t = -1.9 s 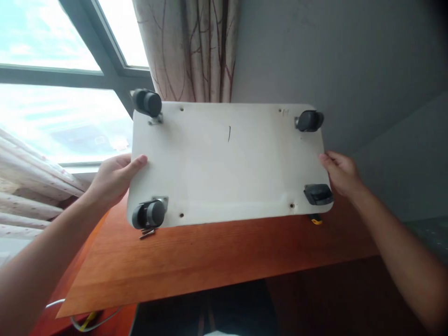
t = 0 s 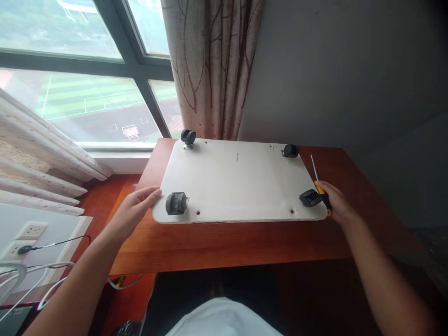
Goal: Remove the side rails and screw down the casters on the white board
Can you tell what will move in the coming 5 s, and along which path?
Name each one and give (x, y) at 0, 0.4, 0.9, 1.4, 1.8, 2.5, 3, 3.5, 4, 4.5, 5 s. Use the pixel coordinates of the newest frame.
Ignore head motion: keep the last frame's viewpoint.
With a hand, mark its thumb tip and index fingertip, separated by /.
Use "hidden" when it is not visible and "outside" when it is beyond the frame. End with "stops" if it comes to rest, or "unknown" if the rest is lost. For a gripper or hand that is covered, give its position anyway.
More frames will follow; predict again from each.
white board with casters: (239, 178) (246, 172) (229, 176) stops
yellow and black screwdriver: (320, 189) (322, 184) (327, 189) (333, 191) (335, 196) (332, 195) (330, 194) (323, 181) (316, 175) (308, 176) (323, 172)
bunch of metal screws: (169, 212) (169, 212) (169, 212) (169, 212) (169, 212) (174, 212) (166, 210) (235, 157) (240, 170) (235, 175) (235, 176)
left hand: (159, 193)/(167, 190) (173, 177)/(177, 180) (164, 200)/(160, 201) (168, 221)/(167, 217) (170, 220)/(171, 217) (169, 215)/(177, 212) (167, 210)/(170, 207) (231, 156)/(235, 159) (234, 174)/(241, 177) (230, 179)/(239, 180) (231, 181)/(240, 175)
right hand: (315, 184)/(312, 185) (313, 184)/(315, 183) (319, 185)/(319, 187) (326, 192)/(325, 186) (328, 197)/(327, 190) (325, 197)/(324, 189) (325, 195)/(324, 188) (314, 183)/(315, 179) (308, 179)/(306, 172) (302, 180)/(300, 172) (315, 175)/(317, 166)

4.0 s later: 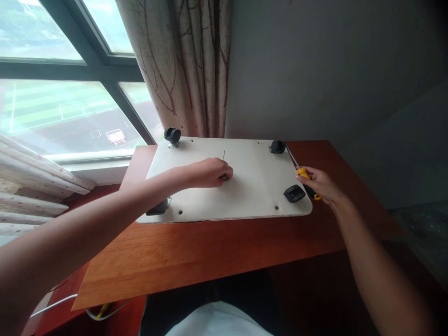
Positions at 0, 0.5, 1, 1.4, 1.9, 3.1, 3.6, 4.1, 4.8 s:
yellow and black screwdriver: (302, 175) (295, 177) (309, 173) (310, 176) (309, 175) (344, 200) (330, 202) (319, 202) (311, 208)
metal screw: hidden hidden hidden hidden hidden (270, 209) (271, 212) (270, 212) (273, 223)
left hand: (219, 181)/(226, 184) (214, 187)/(224, 187) (215, 189)/(225, 182) (215, 191)/(221, 183) (217, 190)/(216, 193) (270, 210)/(274, 212) (267, 211)/(272, 214) (266, 211)/(271, 213) (224, 211)/(227, 208)
right hand: (295, 178)/(294, 170) (289, 180)/(288, 170) (301, 175)/(303, 164) (302, 182)/(304, 163) (321, 187)/(316, 169) (386, 180)/(383, 165) (357, 187)/(351, 169) (341, 191)/(335, 172) (336, 207)/(321, 189)

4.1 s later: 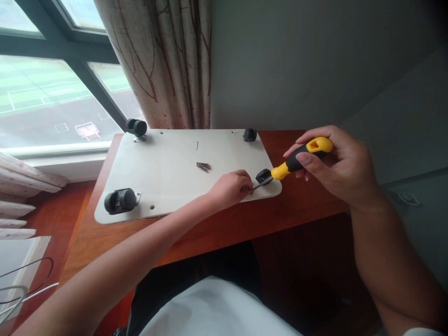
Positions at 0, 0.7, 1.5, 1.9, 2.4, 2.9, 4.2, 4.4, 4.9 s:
yellow and black screwdriver: (283, 170) (276, 174) (272, 168) (271, 169) (272, 169) (274, 172) (271, 170) (268, 173) (269, 173)
left hand: (246, 190)/(251, 192) (208, 191)/(211, 189) stops
right hand: (298, 157)/(296, 145) (294, 170)/(284, 158) (285, 160)/(280, 148) (281, 160)/(279, 146) (280, 161)/(289, 146) (285, 168)/(282, 152) (280, 162)/(283, 147) (282, 167)/(271, 151) (278, 163)/(281, 150)

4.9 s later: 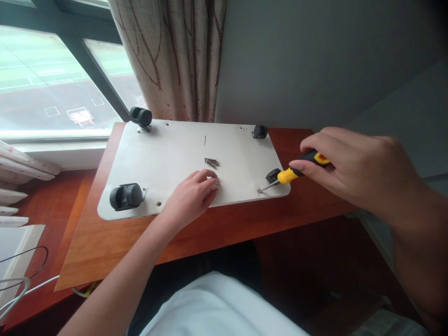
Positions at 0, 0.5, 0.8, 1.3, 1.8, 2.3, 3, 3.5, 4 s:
yellow and black screwdriver: (290, 175) (293, 174) (291, 173) (293, 178) (292, 175) (288, 155) (276, 149) (279, 145) (288, 144)
metal screw: hidden hidden hidden hidden hidden hidden (208, 160) (216, 161) (224, 163)
left hand: (216, 189)/(220, 186) (216, 189)/(221, 187) (216, 189)/(220, 186) (215, 190)/(221, 187) (216, 189)/(221, 187) (213, 182)/(216, 178) (204, 163)/(207, 162) (215, 161)/(219, 159) (226, 166)/(225, 165)
right hand: (303, 165)/(306, 151) (310, 171)/(302, 155) (307, 170)/(304, 152) (310, 176)/(301, 158) (311, 168)/(302, 156) (320, 144)/(313, 136) (295, 141)/(293, 134) (300, 137)/(299, 130) (317, 135)/(316, 125)

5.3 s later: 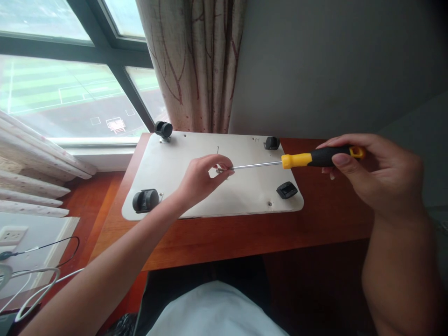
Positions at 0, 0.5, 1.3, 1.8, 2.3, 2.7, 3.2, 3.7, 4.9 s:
yellow and black screwdriver: (300, 161) (301, 162) (296, 146) (289, 124) (277, 94) (273, 100) (268, 105) stops
metal screw: (230, 169) (232, 172) (238, 176) (247, 157) (256, 135) stops
left hand: (233, 171)/(231, 171) (235, 174)/(235, 174) (238, 178)/(239, 177) (247, 160)/(247, 161) (255, 132)/(256, 132) (254, 134)/(256, 134) (237, 152)/(238, 148) (216, 189)/(215, 192) (214, 190)/(215, 193)
right hand: (328, 159)/(329, 146) (328, 164)/(331, 149) (327, 136)/(330, 111) (315, 103)/(315, 69) (282, 74)/(279, 61) (277, 82)/(275, 70) (272, 90)/(271, 82) (276, 94)/(273, 87) (276, 91)/(275, 85)

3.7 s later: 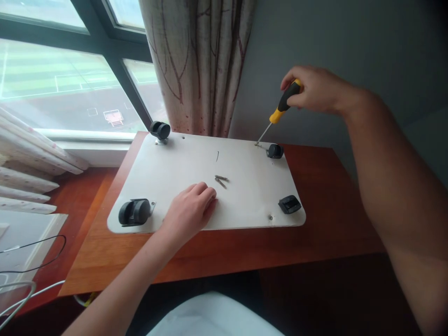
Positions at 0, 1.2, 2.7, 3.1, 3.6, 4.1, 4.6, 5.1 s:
right hand: (285, 101)/(281, 93) (284, 97)/(283, 90) (277, 100)/(282, 91) (283, 101)/(285, 95) (284, 99)/(286, 92) (282, 98)/(279, 87) (279, 99)/(277, 90) (274, 99)/(273, 86)

